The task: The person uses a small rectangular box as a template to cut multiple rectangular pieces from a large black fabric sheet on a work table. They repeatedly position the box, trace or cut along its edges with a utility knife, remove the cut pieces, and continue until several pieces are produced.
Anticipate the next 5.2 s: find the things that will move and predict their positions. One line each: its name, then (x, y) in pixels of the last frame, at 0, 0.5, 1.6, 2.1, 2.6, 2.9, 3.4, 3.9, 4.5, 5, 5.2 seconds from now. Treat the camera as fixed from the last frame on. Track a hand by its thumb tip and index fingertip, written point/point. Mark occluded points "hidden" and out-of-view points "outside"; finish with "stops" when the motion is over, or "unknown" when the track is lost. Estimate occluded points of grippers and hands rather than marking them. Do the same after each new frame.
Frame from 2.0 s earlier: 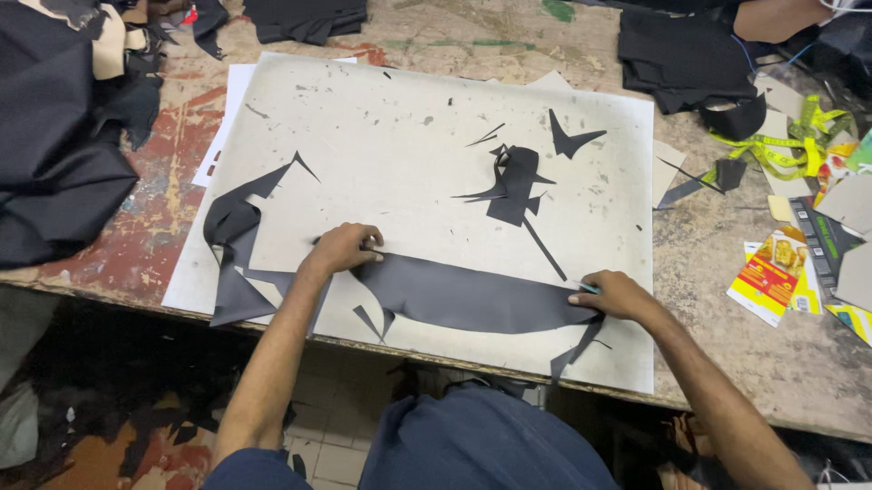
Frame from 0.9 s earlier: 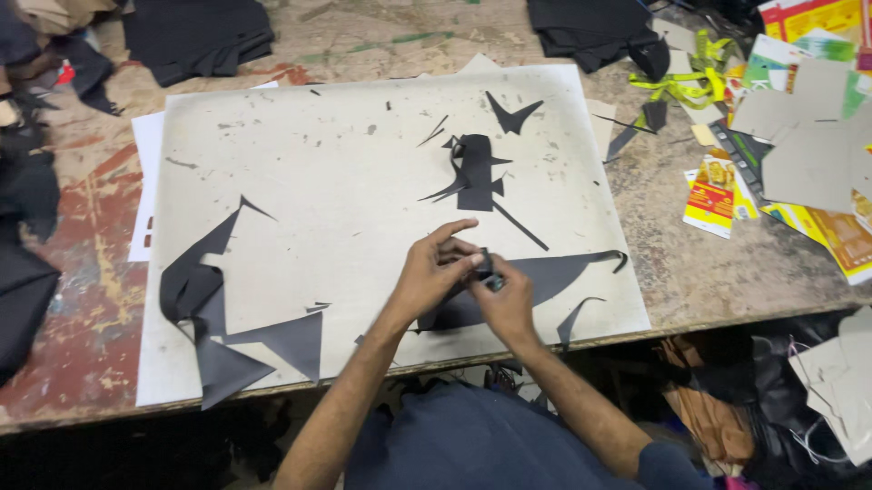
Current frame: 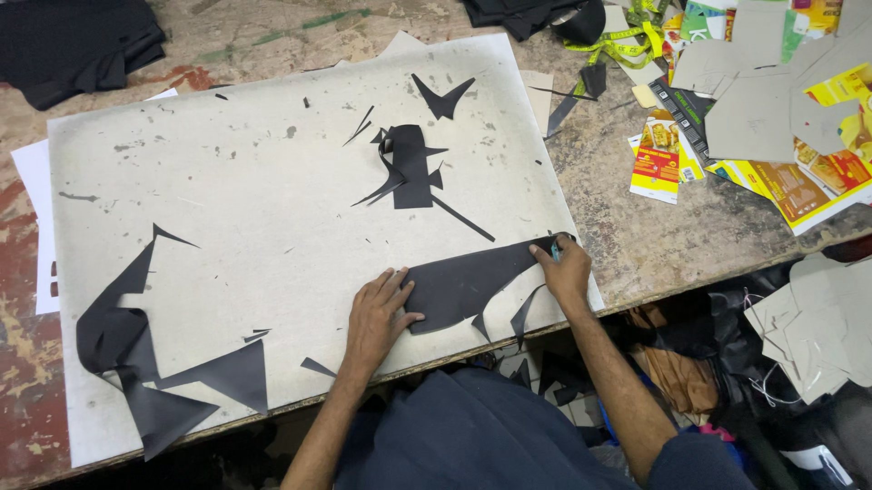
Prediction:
long black fabric piece: (463, 283) (463, 281) (471, 272) (476, 267) (474, 276) (467, 278) (476, 278) (439, 283) (498, 261) (478, 261) (480, 262)
teal utility knife: (555, 248) (556, 241) (484, 290) (483, 290) (587, 257) (573, 274) (540, 267) (513, 253) (527, 296) (410, 284) (411, 284)
left hand: (420, 320)/(410, 285) (422, 329)/(412, 283) (423, 330)/(413, 282) (414, 316)/(412, 280) (412, 323)/(409, 288) (406, 322)/(402, 289) (417, 305)/(403, 290) (484, 283)/(496, 254) (480, 268)/(507, 250) (476, 268)/(480, 248) (475, 270)/(483, 245)
right hand: (533, 248)/(555, 240) (534, 243)/(553, 237) (431, 309)/(421, 300) (426, 312)/(424, 307) (548, 280)/(531, 276) (532, 282)/(518, 278) (539, 275)/(536, 264) (516, 262)/(517, 249) (526, 307)/(530, 298) (408, 282)/(409, 267) (408, 285)/(407, 269)

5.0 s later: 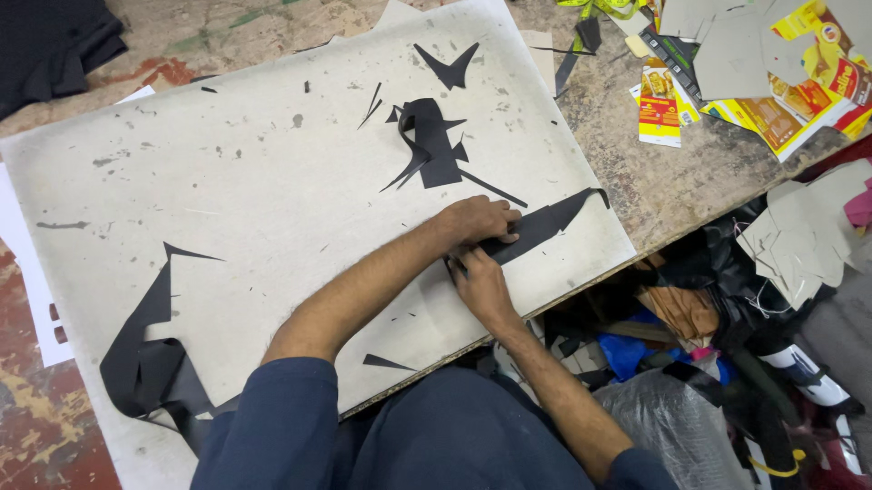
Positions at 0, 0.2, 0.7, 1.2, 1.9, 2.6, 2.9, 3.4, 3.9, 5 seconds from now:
long black fabric piece: (522, 233) (522, 233) (516, 244) (520, 263) (382, 342) outside outside hidden hidden hidden
teal utility knife: (454, 265) (452, 266) (501, 320) (577, 179) stops
large jagged black fabric scrap: (143, 374) (143, 374) (143, 374) (143, 374) (143, 374) (143, 374) (143, 374) (153, 384) (446, 389) hidden
curled spiky black fabric scrap: (431, 142) (431, 142) (431, 142) (431, 142) (431, 142) (431, 142) (431, 142) (431, 142) (431, 142) (537, 233)
pointed black offcut with tail: hidden hidden hidden (568, 222) (541, 213) (541, 213) (541, 213) (541, 213) (541, 213) (571, 213)
left hand: (515, 241)/(512, 219) (514, 242)/(515, 216) (495, 249)/(503, 245) (501, 261)/(501, 249) (361, 311)/(342, 295) outside (119, 155)/(84, 134) (220, 409)/(194, 405) (495, 435)/(489, 412) (537, 303)/(560, 278)
right hand: (453, 263)/(452, 248) (452, 267)/(448, 250) (519, 313)/(512, 300) (578, 186)/(579, 171) (436, 299)/(419, 282) (426, 303)/(427, 283) (428, 269)/(441, 241) (359, 208)/(367, 203) (516, 332)/(487, 335) (614, 267)/(610, 243)

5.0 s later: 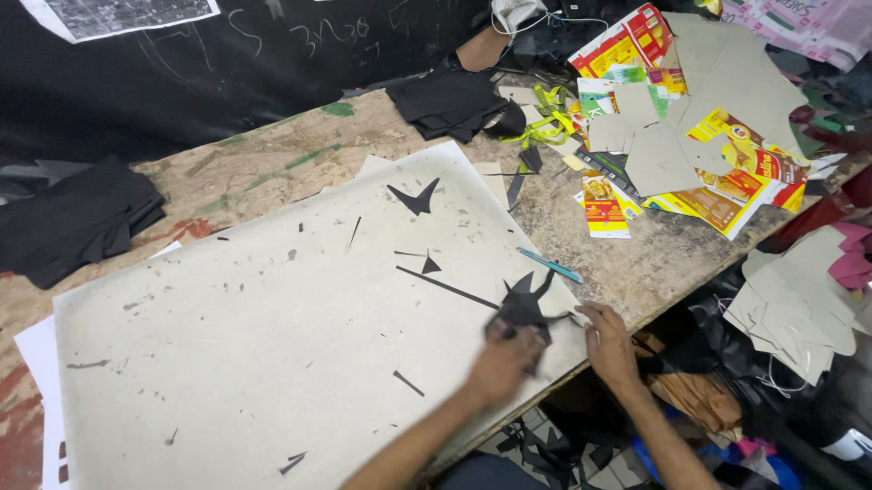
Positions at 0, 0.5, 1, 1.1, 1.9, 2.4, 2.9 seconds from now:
teal utility knife: (550, 265) (551, 235) (583, 215) stops
curled spiky black fabric scrap: (519, 313) (553, 353) (526, 384) (543, 363) stops
V-shaped black fabric scrap: (417, 203) (417, 203) (418, 201) (432, 224) hidden hidden hidden
pointed black offcut with tail: (534, 289) (533, 286) (533, 286) (530, 283) (528, 301) (542, 284) (603, 282)
left hand: (531, 378)/(545, 350) (449, 264)/(446, 243) (423, 211)/(417, 208) (435, 240)/(433, 237) outside (574, 344)/(544, 302) (559, 339)/(557, 327)
right hand: (590, 329)/(578, 308) (565, 254)/(559, 237) (553, 373)/(515, 349) (543, 326)/(520, 310) (584, 432)/(545, 463) (420, 274)/(417, 271) (618, 323)/(608, 320)

